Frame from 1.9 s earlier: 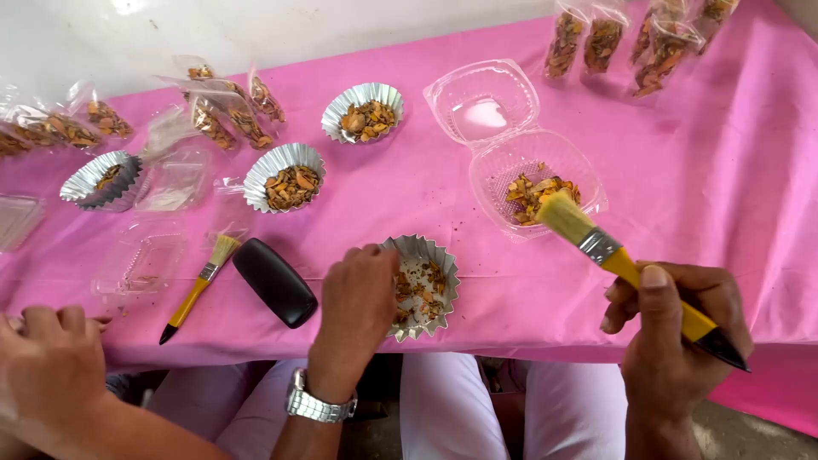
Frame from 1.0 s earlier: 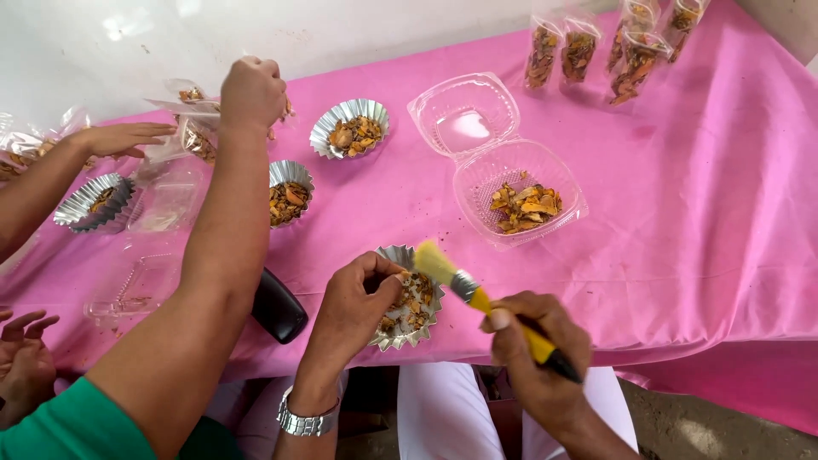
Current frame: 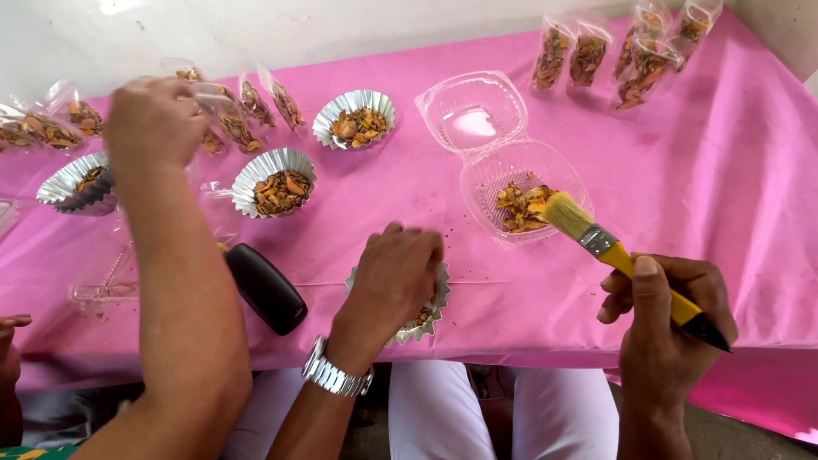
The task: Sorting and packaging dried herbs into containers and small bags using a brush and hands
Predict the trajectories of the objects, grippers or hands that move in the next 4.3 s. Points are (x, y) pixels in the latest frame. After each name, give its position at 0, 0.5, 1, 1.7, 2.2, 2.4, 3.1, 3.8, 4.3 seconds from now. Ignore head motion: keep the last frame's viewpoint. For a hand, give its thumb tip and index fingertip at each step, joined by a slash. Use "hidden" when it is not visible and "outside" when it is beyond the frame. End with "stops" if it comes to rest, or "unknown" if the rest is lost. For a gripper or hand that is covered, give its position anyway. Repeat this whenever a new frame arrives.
yellow-handled paintbrush: (622, 261) (591, 273) (525, 291) (503, 296) (639, 268) (618, 269) (595, 274) (497, 295) (650, 275)
left hand: (426, 260)/(433, 273) (400, 295)/(409, 299) (391, 290)/(403, 286) (419, 248)/(418, 256) (451, 214)/(447, 229) (417, 290)/(419, 285) (414, 293)/(414, 281) (406, 268)/(401, 269) (496, 190)/(509, 204)
right hand: (649, 259)/(645, 271) (614, 270)/(611, 282) (540, 293)/(539, 299) (511, 307)/(509, 307) (674, 270)/(664, 285) (649, 271)/(642, 286) (621, 274)/(616, 284) (506, 306)/(506, 303) (682, 276)/(675, 289)

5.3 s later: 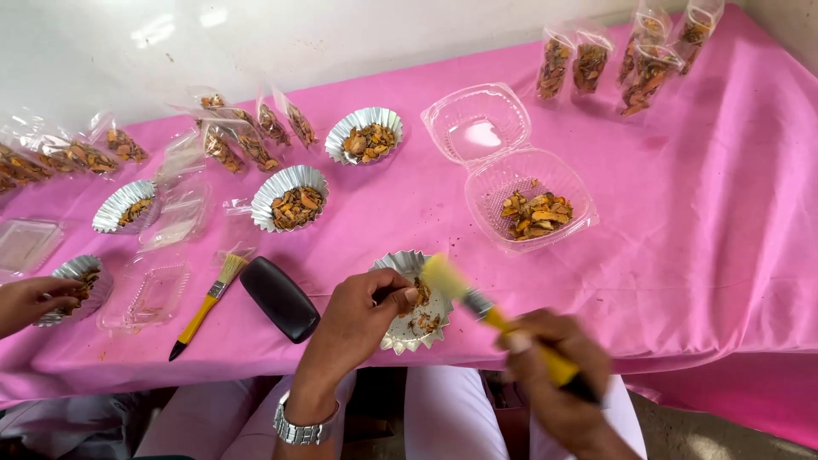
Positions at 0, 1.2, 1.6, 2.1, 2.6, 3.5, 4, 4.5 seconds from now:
yellow-handled paintbrush: (502, 323) (468, 324) (597, 273) (601, 270) (573, 282) (544, 299) (482, 310) (634, 275)
left hand: (415, 292)/(419, 306) (399, 292)/(407, 279) (486, 206)/(502, 203) (415, 296)/(407, 286) (406, 294)/(404, 295) (417, 292)/(422, 287) (392, 267)/(396, 268) (492, 193)/(502, 204)
right hand: (516, 342)/(514, 334) (473, 338)/(473, 329) (611, 275)/(614, 285) (624, 269)/(627, 285) (591, 288)/(593, 292) (557, 305)/(558, 307) (488, 324)/(487, 322) (660, 277)/(660, 293)

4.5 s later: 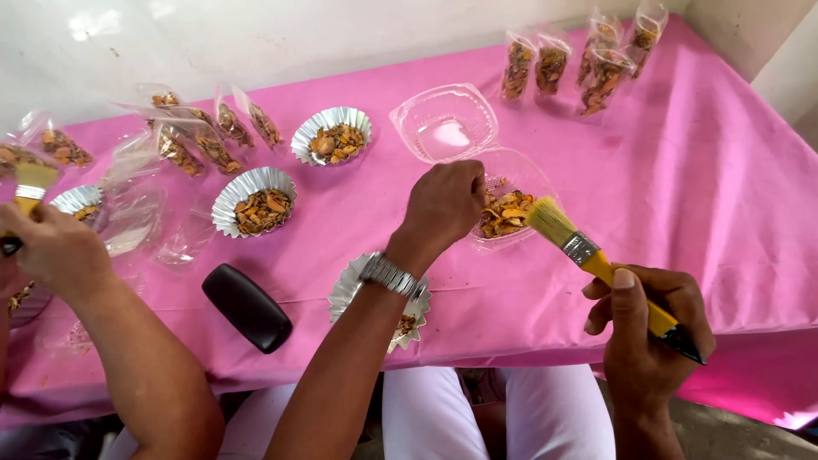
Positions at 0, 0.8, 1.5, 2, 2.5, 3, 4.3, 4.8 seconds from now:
yellow-handled paintbrush: (603, 270) (578, 276) (554, 284) (602, 269) (630, 270) (569, 277) (538, 297) (541, 297)
left hand: (465, 193)/(476, 204) (362, 315)/(385, 302) (371, 313)/(370, 312) (432, 241)/(432, 241) (448, 201)/(451, 221) (352, 318)/(357, 305) (338, 324)/(353, 317) (355, 322)/(353, 311)
right hand: (627, 271)/(627, 285) (600, 276)/(598, 287) (572, 286)/(571, 295) (628, 272)/(625, 283) (661, 271)/(652, 283) (592, 274)/(591, 287) (558, 297)/(554, 305) (562, 298)/(558, 304)

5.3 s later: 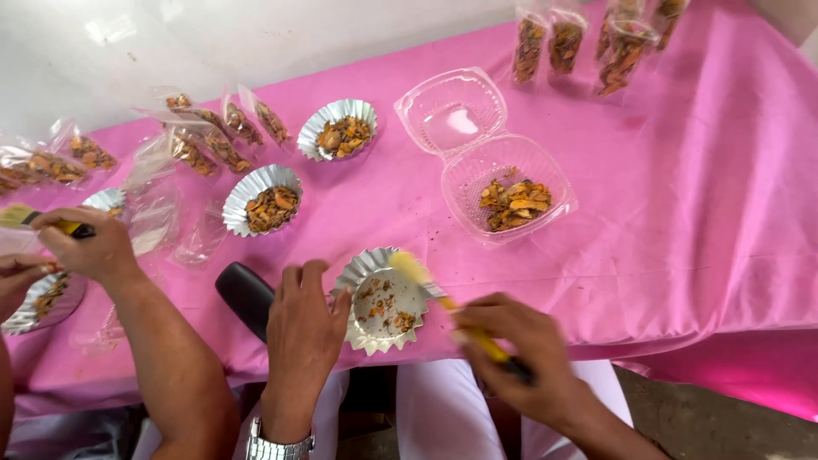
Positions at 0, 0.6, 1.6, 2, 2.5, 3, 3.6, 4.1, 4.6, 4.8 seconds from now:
yellow-handled paintbrush: (456, 313) (375, 296) (382, 265) stops
clear plastic clamshell container: (506, 183) (506, 183) (506, 216) (510, 225) stops
fluted metal tin: (381, 299) (358, 278) (361, 255) stops
small empty clear zip bag: (201, 238) (201, 238) (201, 238) (191, 227) (181, 216) (345, 279) (397, 386) (417, 396) (431, 387) (435, 385)
left hand: (344, 288)/(328, 270) (323, 274)/(336, 269) (260, 327)/(264, 309) (187, 230)/(202, 232) (195, 232)/(204, 233) (297, 269)/(309, 295) (378, 361)/(384, 383) (400, 373)/(411, 387) (416, 368)/(415, 396) (419, 372)/(416, 399)
right hand: (458, 342)/(453, 323) (387, 381)/(354, 296) (561, 210)/(562, 195) (618, 227)/(626, 211) (618, 246)/(615, 231) (581, 313)/(585, 275) outside/(416, 421) outside/(420, 434) (450, 454)/(429, 423) outside/(426, 429)

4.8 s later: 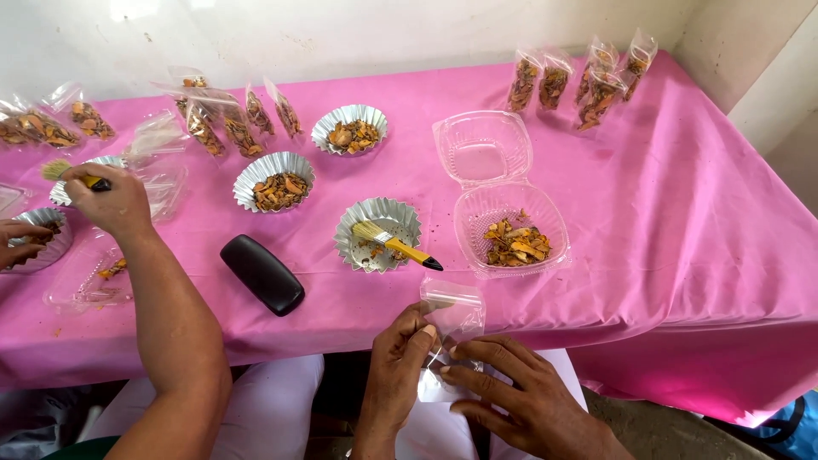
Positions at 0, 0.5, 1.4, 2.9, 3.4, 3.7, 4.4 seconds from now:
small empty clear zip bag: (450, 337) (480, 351) hidden (467, 361) (466, 392) (458, 408) (464, 408)
left hand: (432, 331)/(428, 354) (456, 357)/(457, 371) (450, 419)/(459, 380) (456, 342)/(454, 340) (466, 394)/(479, 331) (470, 370)/(491, 328) (467, 366)/(490, 324)
right hand: (451, 414)/(443, 371) (499, 330)/(489, 305) (500, 381)/(489, 376) (492, 328)/(496, 326) (482, 370)/(480, 358) (488, 362)/(482, 351) (493, 363)/(483, 345)

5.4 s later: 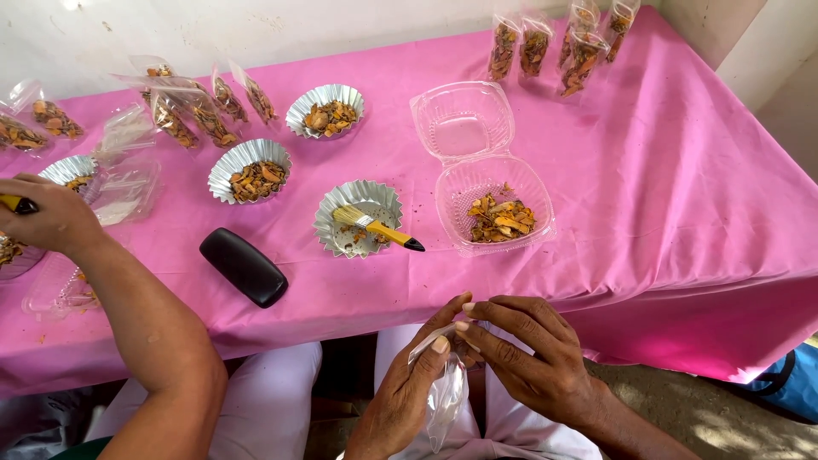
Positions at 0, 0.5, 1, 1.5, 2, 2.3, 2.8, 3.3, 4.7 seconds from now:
small empty clear zip bag: (444, 381) (451, 355) (455, 360) (493, 388) (479, 366) (494, 393) (487, 393) (482, 390) (463, 351)
left hand: (445, 338)/(470, 299) (468, 350)/(483, 304) (437, 381)/(482, 305) (469, 342)/(470, 334) (461, 337)/(460, 348) (492, 348)/(488, 359) (494, 363)/(508, 335) (482, 437)/(510, 356) (479, 373)/(477, 324)
right hand: (486, 337)/(464, 327) (467, 344)/(464, 327) (481, 340)/(469, 335) (478, 336)/(472, 330) (504, 340)/(498, 345) (518, 403)/(501, 392) (516, 427)/(498, 420) (496, 431)/(477, 401) (528, 343)/(505, 300)

